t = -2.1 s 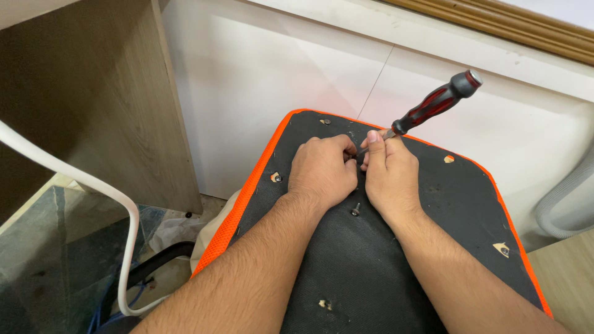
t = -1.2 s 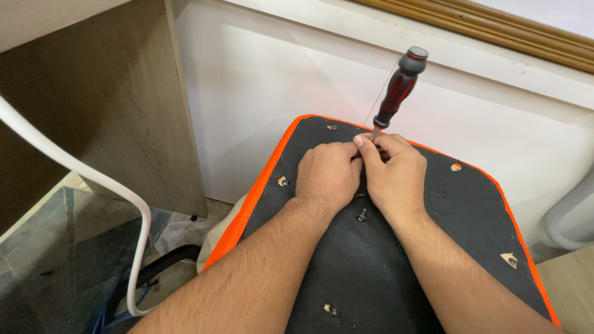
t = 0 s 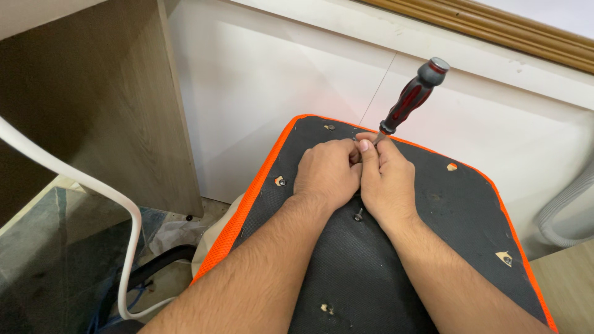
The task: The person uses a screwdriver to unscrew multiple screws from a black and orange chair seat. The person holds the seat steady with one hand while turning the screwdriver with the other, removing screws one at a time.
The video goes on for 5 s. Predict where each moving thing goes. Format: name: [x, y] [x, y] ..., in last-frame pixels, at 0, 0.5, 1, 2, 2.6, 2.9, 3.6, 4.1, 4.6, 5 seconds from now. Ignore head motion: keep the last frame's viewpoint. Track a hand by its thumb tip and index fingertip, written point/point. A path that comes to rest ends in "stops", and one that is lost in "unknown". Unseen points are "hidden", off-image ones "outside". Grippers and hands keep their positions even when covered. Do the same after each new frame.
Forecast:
red and black screwdriver: [401, 109] [405, 108] [405, 110] [440, 119] [430, 123] [430, 126] [429, 124] [422, 122] [402, 107] [388, 101]
left hand: [365, 157]/[357, 163] [366, 158]/[364, 161] [363, 165]/[361, 165] [355, 168]/[359, 162] [358, 170]/[354, 163] [358, 170]/[352, 164] [356, 171]/[353, 165] [359, 168]/[356, 167] stops
right hand: [363, 142]/[359, 142] [367, 140]/[359, 138] [368, 141]/[360, 139] [391, 136]/[380, 134] [380, 136]/[374, 138] [381, 137]/[373, 137] [380, 137]/[372, 142] [374, 142]/[375, 132] [366, 141]/[372, 146] [364, 141]/[363, 129]

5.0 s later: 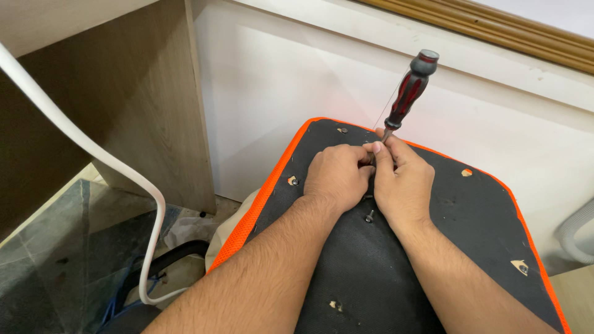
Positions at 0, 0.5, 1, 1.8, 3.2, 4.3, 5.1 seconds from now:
red and black screwdriver: [402, 106] [405, 105] [400, 103] [415, 107] [410, 103] [388, 100] [408, 109]
right hand: [377, 145]/[376, 133] [372, 144]/[372, 139] [374, 148]/[377, 145] [378, 144]/[376, 144] [375, 147]/[380, 142] [371, 147]/[377, 137] [372, 147]/[380, 148]

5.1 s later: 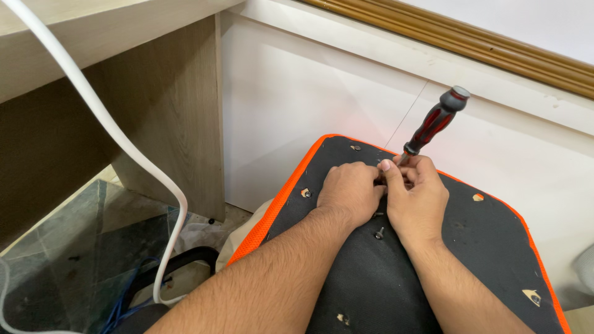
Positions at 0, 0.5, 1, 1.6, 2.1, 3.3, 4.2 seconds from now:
red and black screwdriver: [425, 133] [416, 129] [401, 127] [397, 128] [409, 125] [421, 125] [425, 136]
left hand: [384, 188]/[377, 186] [386, 190]/[377, 187] [384, 184]/[376, 191] [382, 183]/[375, 188] [382, 177]/[374, 187] [391, 176]/[387, 180] [383, 191]/[378, 185]
right hand: [389, 167]/[396, 168] [388, 165]/[388, 155] [383, 167]/[387, 160] [381, 167]/[386, 161] [382, 166]/[387, 160] [389, 164]/[382, 167] [393, 167]/[395, 161]

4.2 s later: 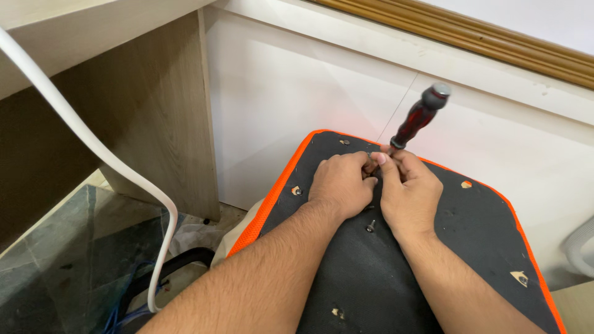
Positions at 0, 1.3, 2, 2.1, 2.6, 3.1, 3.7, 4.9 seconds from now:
red and black screwdriver: [412, 125] [510, 159] [505, 165] [506, 165] [510, 164] [513, 165] [521, 179] [513, 178]
left hand: [373, 182]/[367, 176] [360, 180]/[362, 172] [371, 199]/[360, 200] [373, 202]/[361, 202] [377, 201]/[364, 201] [363, 206]/[364, 203] [373, 202]/[365, 210] [396, 165]/[399, 163]
right hand: [381, 158]/[383, 152] [474, 182]/[474, 179] [468, 189]/[467, 190] [469, 188]/[467, 190] [474, 190]/[473, 190] [480, 181]/[476, 186] [481, 184]/[497, 175] [477, 183]/[489, 177]

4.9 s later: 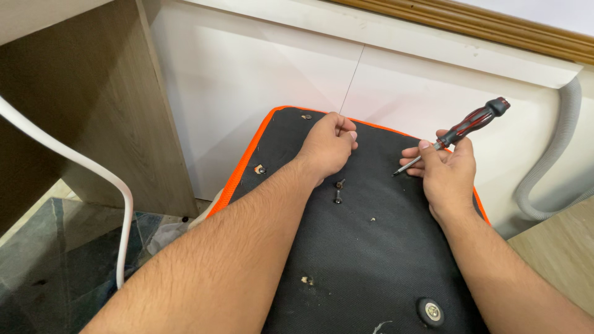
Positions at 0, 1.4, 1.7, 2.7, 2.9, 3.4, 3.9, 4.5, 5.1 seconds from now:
red and black screwdriver: [457, 133] [438, 133] [435, 134] [374, 98] [365, 92] [357, 100] [349, 95] [348, 94] [353, 101]
left hand: [352, 133]/[355, 131] [331, 152]/[334, 150] [333, 152]/[330, 148] [329, 154]/[326, 148] [333, 152]/[328, 147] [331, 145]/[325, 152] [331, 141]/[325, 152] [330, 145]/[326, 153] [330, 144]/[328, 148]
right hand: [426, 142]/[437, 135] [418, 140]/[423, 136] [417, 139]/[418, 137] [350, 113]/[359, 100] [342, 112]/[353, 104] [330, 126]/[324, 119] [329, 124]/[324, 123] [331, 125]/[327, 126] [330, 127]/[334, 133]

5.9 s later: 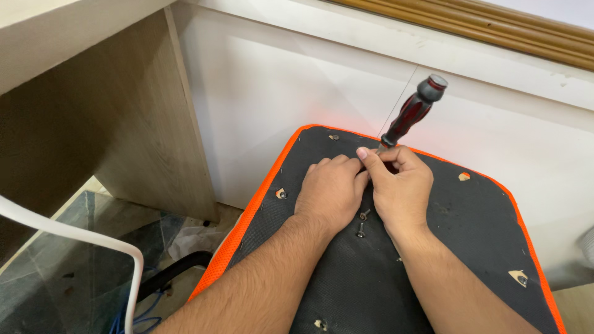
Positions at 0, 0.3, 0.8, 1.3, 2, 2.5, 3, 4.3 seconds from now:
red and black screwdriver: [401, 125] [387, 117] [396, 126] [403, 122] [390, 126] [391, 127] [397, 128] [386, 121]
right hand: [365, 151]/[370, 160] [365, 152]/[364, 152] [360, 154]/[365, 160] [365, 155]/[366, 162] [362, 157]/[367, 162] [364, 153]/[359, 154] [364, 154]/[367, 160] [366, 155]/[367, 156]

